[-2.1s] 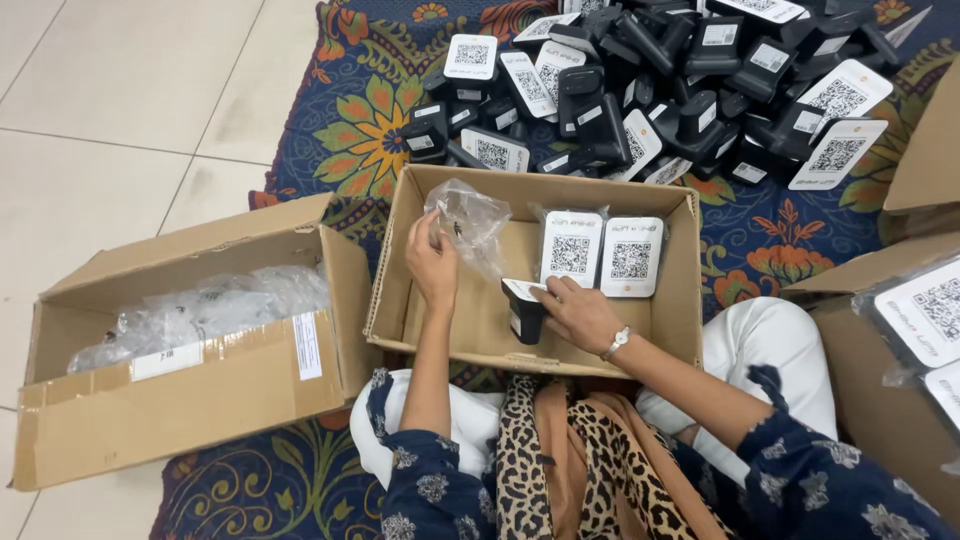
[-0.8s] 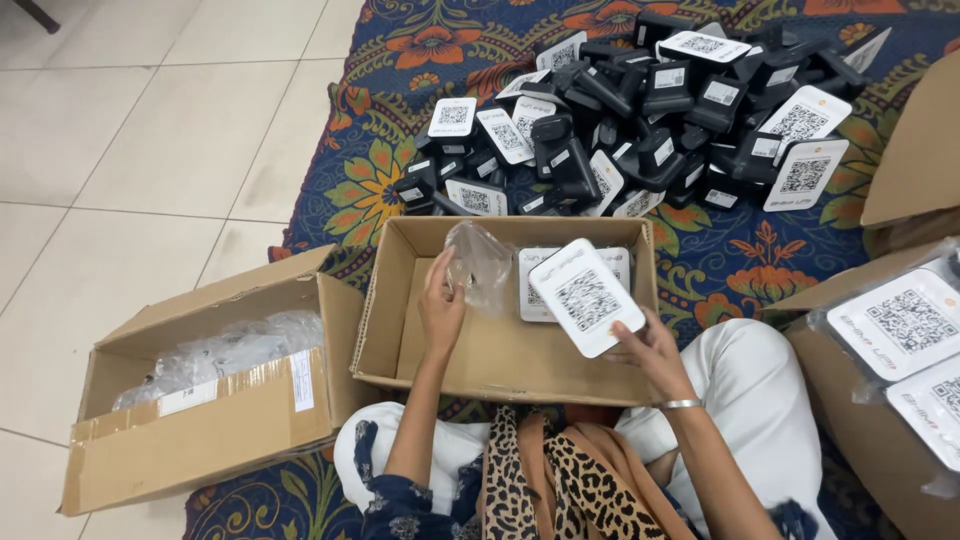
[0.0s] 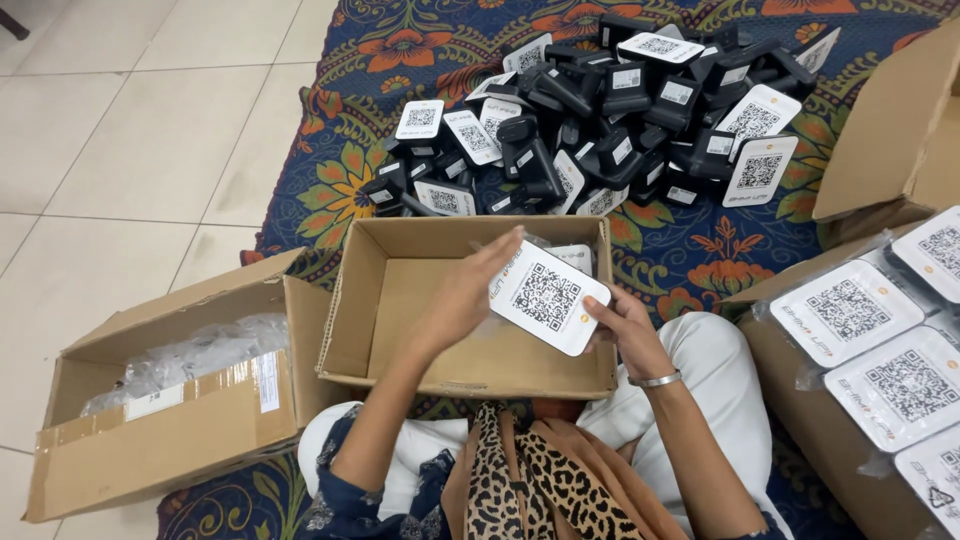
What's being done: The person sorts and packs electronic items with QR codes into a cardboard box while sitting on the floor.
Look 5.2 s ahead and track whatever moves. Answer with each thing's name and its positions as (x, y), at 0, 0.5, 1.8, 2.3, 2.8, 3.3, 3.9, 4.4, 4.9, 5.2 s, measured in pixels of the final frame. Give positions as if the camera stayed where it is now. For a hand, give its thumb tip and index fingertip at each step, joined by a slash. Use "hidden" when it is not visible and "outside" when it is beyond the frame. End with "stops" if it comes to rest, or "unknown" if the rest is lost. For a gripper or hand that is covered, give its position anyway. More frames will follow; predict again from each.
black device with white QR code face: (547, 299) (483, 280) (441, 329) (441, 329) (441, 329) (453, 331) (434, 290) (455, 298) (463, 287) (466, 284)
clear plastic bag: (507, 267) (478, 279) (436, 302) (436, 302) (446, 317) (456, 324) (438, 287) (455, 294) (463, 284) (466, 280)
left hand: (499, 281)/(524, 237) (528, 318)/(557, 264) (389, 290)/(391, 277) (392, 314)/(369, 272) (434, 294)/(429, 285) (457, 299)/(446, 280) (402, 284)/(401, 279) (446, 330)/(424, 302) (452, 319)/(447, 303) (460, 313)/(448, 296)
right hand: (589, 298)/(578, 287) (540, 275)/(539, 264) (484, 264)/(482, 265) (479, 290)/(479, 236) (459, 297)/(451, 276) (482, 307)/(480, 304) (491, 255)/(488, 268) (468, 305)/(482, 273) (474, 303)/(472, 287) (468, 310)/(464, 291)

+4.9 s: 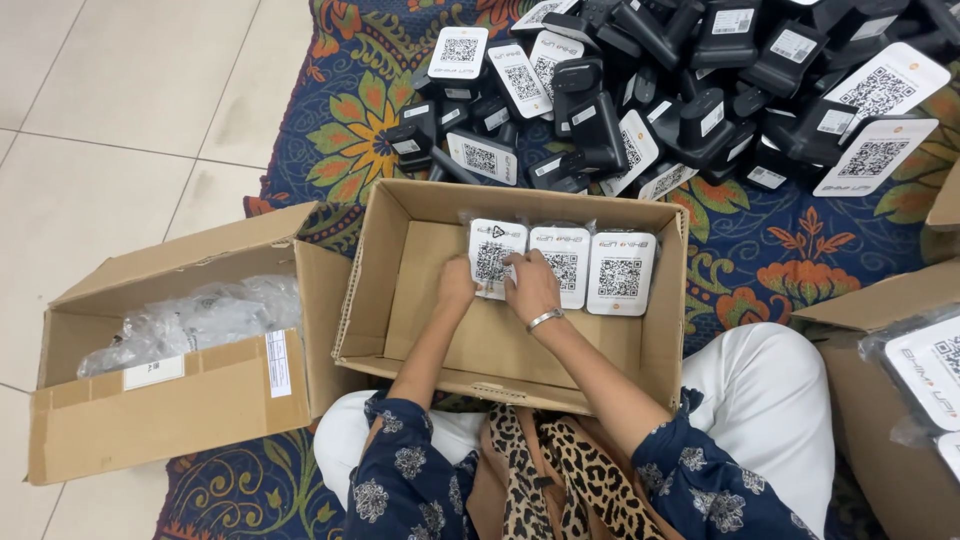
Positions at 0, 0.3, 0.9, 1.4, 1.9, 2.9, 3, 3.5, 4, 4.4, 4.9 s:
clear plastic bag: hidden hidden hidden (251, 266) (242, 257) (516, 288) (510, 284) (483, 268) (488, 265) (517, 262) (509, 270)
left hand: (478, 285)/(473, 268) (487, 282)/(475, 262) (268, 261)/(246, 252) (247, 268)/(228, 265) (240, 271)/(225, 270) (470, 266)/(468, 255) (463, 263)/(464, 259) (408, 257)/(422, 265) (414, 259)/(421, 266) (408, 257)/(452, 253) (450, 261)/(460, 237)
right hand: (508, 279)/(506, 260) (501, 287)/(497, 266) (358, 280)/(347, 273) (315, 268)/(307, 260) (276, 244)/(246, 239) (537, 278)/(529, 241) (536, 276)/(528, 240) (550, 251)/(542, 230) (557, 245)/(549, 247) (594, 230)/(582, 246) (584, 229)/(575, 245)

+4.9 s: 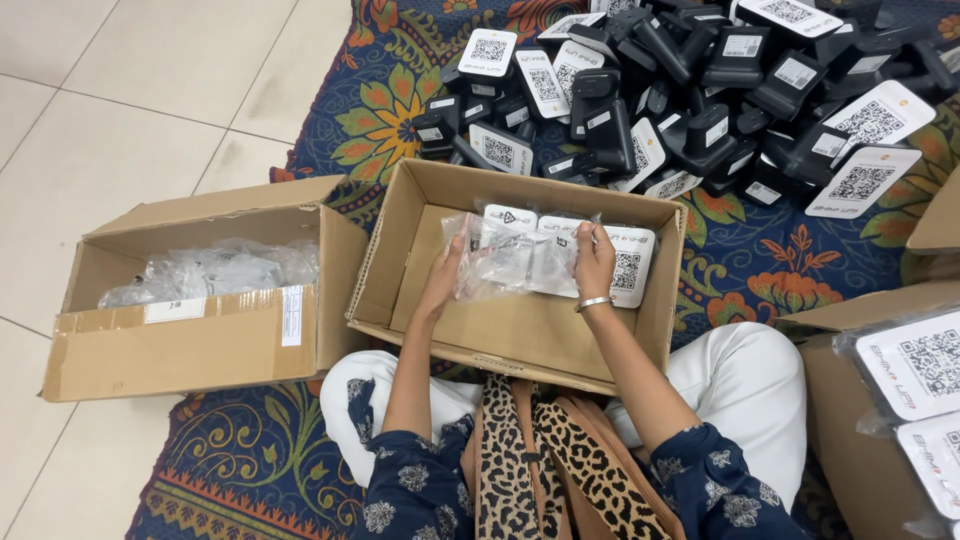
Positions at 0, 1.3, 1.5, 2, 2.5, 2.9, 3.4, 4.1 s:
clear plastic bag: (513, 253) (481, 212) (501, 218) (520, 234) (515, 227) (511, 286) (517, 270) (514, 278)
black device with white QR code face: (607, 137) (607, 137) (607, 137) (607, 137) (607, 137) (607, 137) (607, 137) (627, 141)
left hand: (460, 236)/(471, 218) (440, 235)/(440, 220) (480, 230)/(472, 215) (533, 301)/(543, 279) (514, 265)/(522, 239) (499, 252)/(497, 251) (492, 238)/(491, 234) (498, 234)/(498, 234)
right hand: (587, 223)/(576, 238) (511, 266)/(545, 205) (505, 285)/(530, 207) (542, 258)/(552, 204) (535, 256)/(535, 215) (519, 269)/(514, 263) (597, 130)/(589, 148) (608, 130)/(625, 112)

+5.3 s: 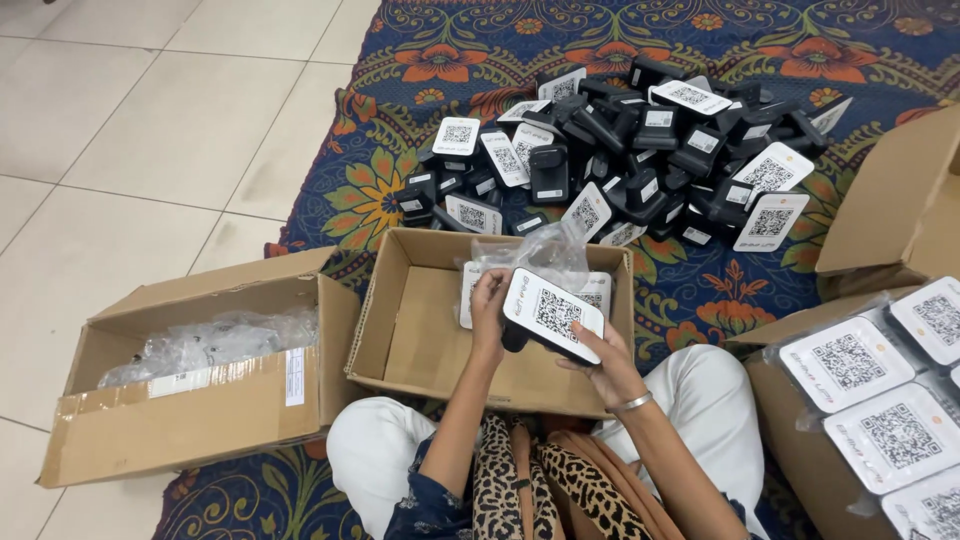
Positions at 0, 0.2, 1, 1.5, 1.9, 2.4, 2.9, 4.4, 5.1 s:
clear plastic bag: (528, 256) (538, 259) (554, 249) (501, 272) (522, 292) (519, 353) (507, 341) (505, 322) (510, 331)
black device with white QR code face: (552, 316) (605, 318) (579, 319) (538, 295) (525, 292) (521, 358) (508, 356) stops
left hand: (505, 278)/(510, 276) (497, 255)/(495, 257) (550, 256)/(548, 251) (591, 307)/(605, 287) (602, 325)/(615, 310) (525, 318)/(522, 310) (471, 326)/(492, 312) (457, 290)/(456, 284) (485, 304)/(485, 299)
right hand: (580, 325)/(569, 313) (647, 317)/(622, 314) (626, 305)/(608, 294) (585, 323)/(592, 294) (548, 309)/(557, 314) (526, 344)/(533, 343) (555, 316)/(527, 316) (532, 304)/(539, 295) (534, 313)/(527, 291)

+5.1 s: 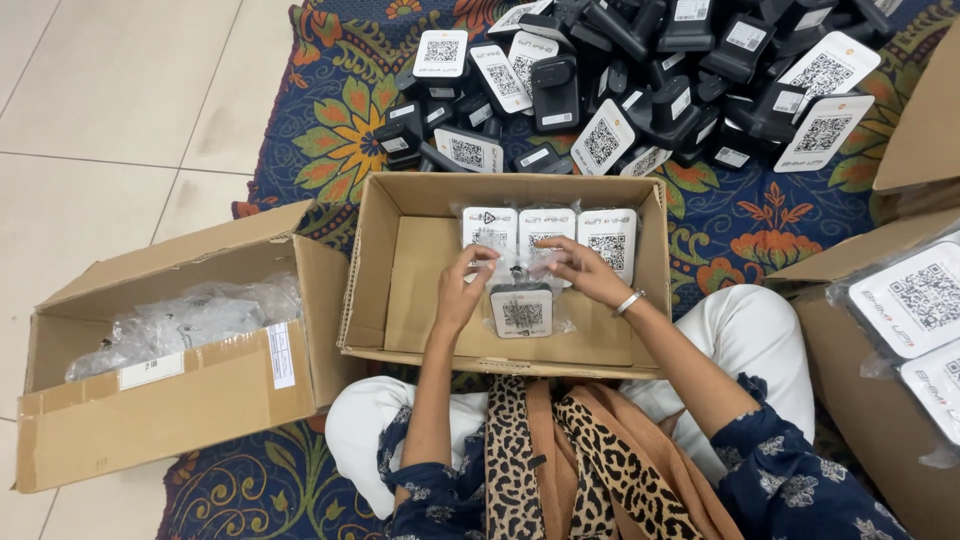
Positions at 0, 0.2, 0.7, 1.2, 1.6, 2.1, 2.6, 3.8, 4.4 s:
clear plastic bag: (522, 291) (528, 296) (522, 304) (522, 312) (492, 235) (440, 217) (444, 224) (441, 217) (426, 241)
black device with white QR code face: (521, 310) (524, 309) (524, 309) (525, 315) (495, 236) (453, 222) (450, 227) (445, 221) (427, 245)
left hand: (491, 263)/(490, 257) (531, 298)/(522, 262) (523, 294)/(504, 251) (529, 303)/(522, 280) (455, 235)/(461, 231) (444, 250)/(418, 240) (470, 250)/(453, 222) (480, 267)/(482, 255) (289, 266)/(251, 260)
right hand: (547, 268)/(537, 243) (543, 267)/(536, 250) (524, 306)/(520, 278) (528, 309)/(531, 274) (506, 204)/(536, 172) (458, 225)/(455, 188) (474, 231)/(465, 190) (443, 224)/(429, 191) (294, 272)/(285, 260)

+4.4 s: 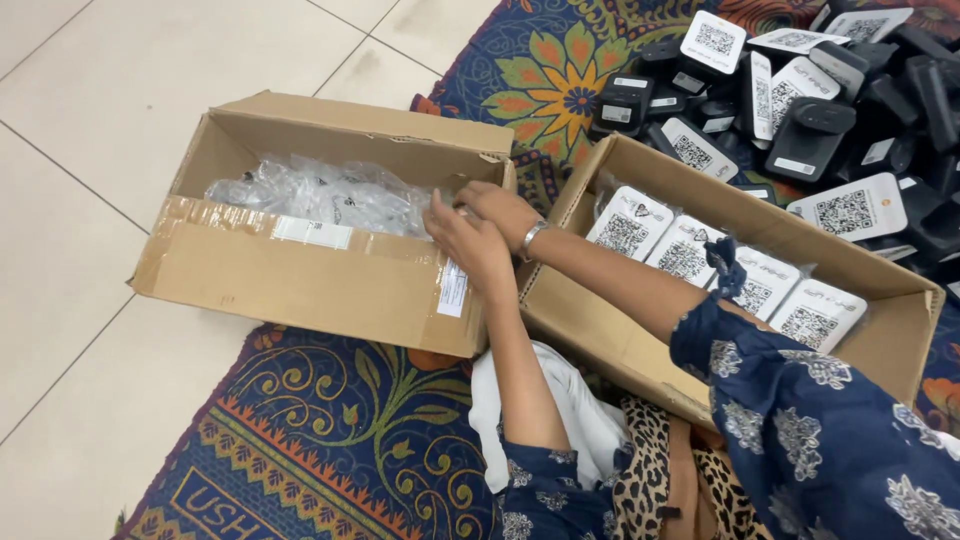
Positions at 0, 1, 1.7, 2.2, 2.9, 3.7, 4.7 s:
clear plastic bag: (429, 212) (468, 198) (667, 262) (664, 287) (652, 275) (642, 276) (648, 282)
left hand: (468, 215)/(436, 192) (457, 209)/(439, 190) (696, 298)/(684, 233) (646, 285)/(659, 275) (624, 272)/(643, 257) (614, 272)/(625, 263) (613, 274)/(616, 274)
right hand: (463, 222)/(458, 206) (472, 193)/(474, 183) (743, 284)/(741, 281) (773, 311)/(733, 298) (705, 317)/(695, 319) (690, 332)/(690, 341) (730, 316)/(711, 334)

